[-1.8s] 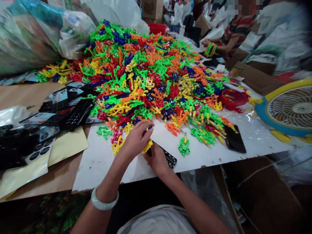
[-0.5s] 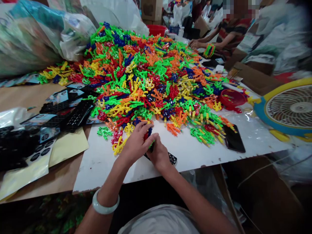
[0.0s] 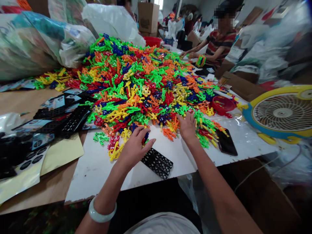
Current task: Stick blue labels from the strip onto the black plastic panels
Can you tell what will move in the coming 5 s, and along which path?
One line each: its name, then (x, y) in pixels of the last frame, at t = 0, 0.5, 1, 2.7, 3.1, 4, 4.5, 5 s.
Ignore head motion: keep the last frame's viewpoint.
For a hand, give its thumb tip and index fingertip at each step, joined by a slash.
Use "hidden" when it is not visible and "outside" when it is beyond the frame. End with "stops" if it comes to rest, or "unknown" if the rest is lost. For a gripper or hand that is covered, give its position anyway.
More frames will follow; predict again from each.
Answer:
orange plastic toy figure: (169, 134) (167, 133) (157, 134) stops
yellow plastic toy figure: hidden hidden (172, 129) (172, 129) (174, 133) (151, 158) hidden hidden
green plastic toy figure: hidden hidden hidden hidden hidden (192, 137) (188, 141) (158, 138)
right hand: (181, 123)/(176, 117) (175, 136)/(171, 131) (171, 131)/(170, 127) (148, 146)/(146, 147) (177, 141)/(180, 140) (155, 154)/(151, 151) (192, 149)/(194, 144) (148, 150)/(150, 143)

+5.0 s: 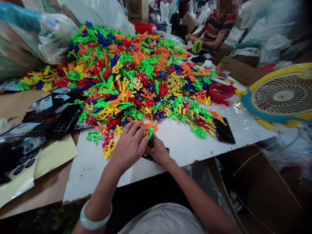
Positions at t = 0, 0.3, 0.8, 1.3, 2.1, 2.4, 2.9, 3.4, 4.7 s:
green plastic toy figure: (149, 133) (144, 139) hidden hidden hidden hidden hidden hidden hidden
green plastic toy figure: hidden hidden (178, 108) (162, 130) (149, 130) hidden hidden hidden hidden
red plastic toy figure: hidden hidden hidden hidden hidden hidden (171, 115) (151, 148) hidden
right hand: (143, 146)/(144, 138) (143, 147)/(142, 143) (179, 110)/(182, 108) (173, 133)/(174, 137) (145, 140)/(147, 137) (156, 133)/(157, 132) (166, 127)/(170, 128) (144, 155)/(147, 152) (147, 145)/(150, 143)

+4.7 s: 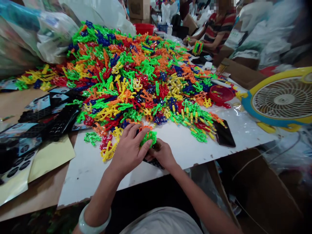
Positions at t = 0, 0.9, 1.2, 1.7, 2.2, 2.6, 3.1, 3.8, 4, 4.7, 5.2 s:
yellow plastic toy figure: hidden (168, 113) (170, 124) (166, 126) (151, 134) hidden hidden hidden hidden hidden hidden
green plastic toy figure: hidden hidden hidden hidden (177, 123) (176, 124) (170, 128) (150, 155) (153, 153) hidden hidden
green plastic toy figure: hidden hidden hidden hidden hidden hidden hidden hidden hidden (193, 117) (171, 133)
left hand: (150, 141)/(150, 130) (152, 138)/(150, 131) (152, 138)/(151, 131) (152, 138)/(151, 129) (153, 138)/(152, 129) (152, 137)/(152, 133) (152, 136)/(152, 133) (151, 136)/(152, 132) (150, 136)/(152, 132) (163, 147)/(154, 130) (156, 141)/(155, 131)
right hand: (147, 148)/(149, 145) (169, 118)/(170, 118) (176, 129)/(175, 127) (163, 138)/(163, 137) (149, 146)/(148, 144) (178, 129)/(178, 128) (179, 134)/(179, 134) (147, 158)/(148, 155) (147, 160)/(149, 158) (191, 125)/(188, 122) (164, 142)/(166, 134)

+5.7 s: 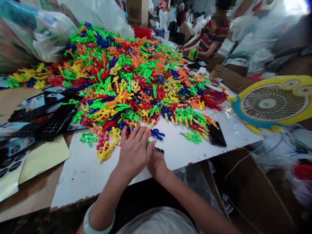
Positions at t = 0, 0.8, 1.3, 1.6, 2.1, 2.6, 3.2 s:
blue plastic toy figure: (166, 112) (166, 112) (166, 112) (166, 112) (163, 113) (163, 126) (165, 131)
left hand: (154, 141)/(153, 132) (152, 140)/(153, 130) (152, 140)/(156, 132) (150, 140)/(155, 132) (150, 136)/(152, 132) (154, 139)/(153, 131) (153, 139)/(157, 132)

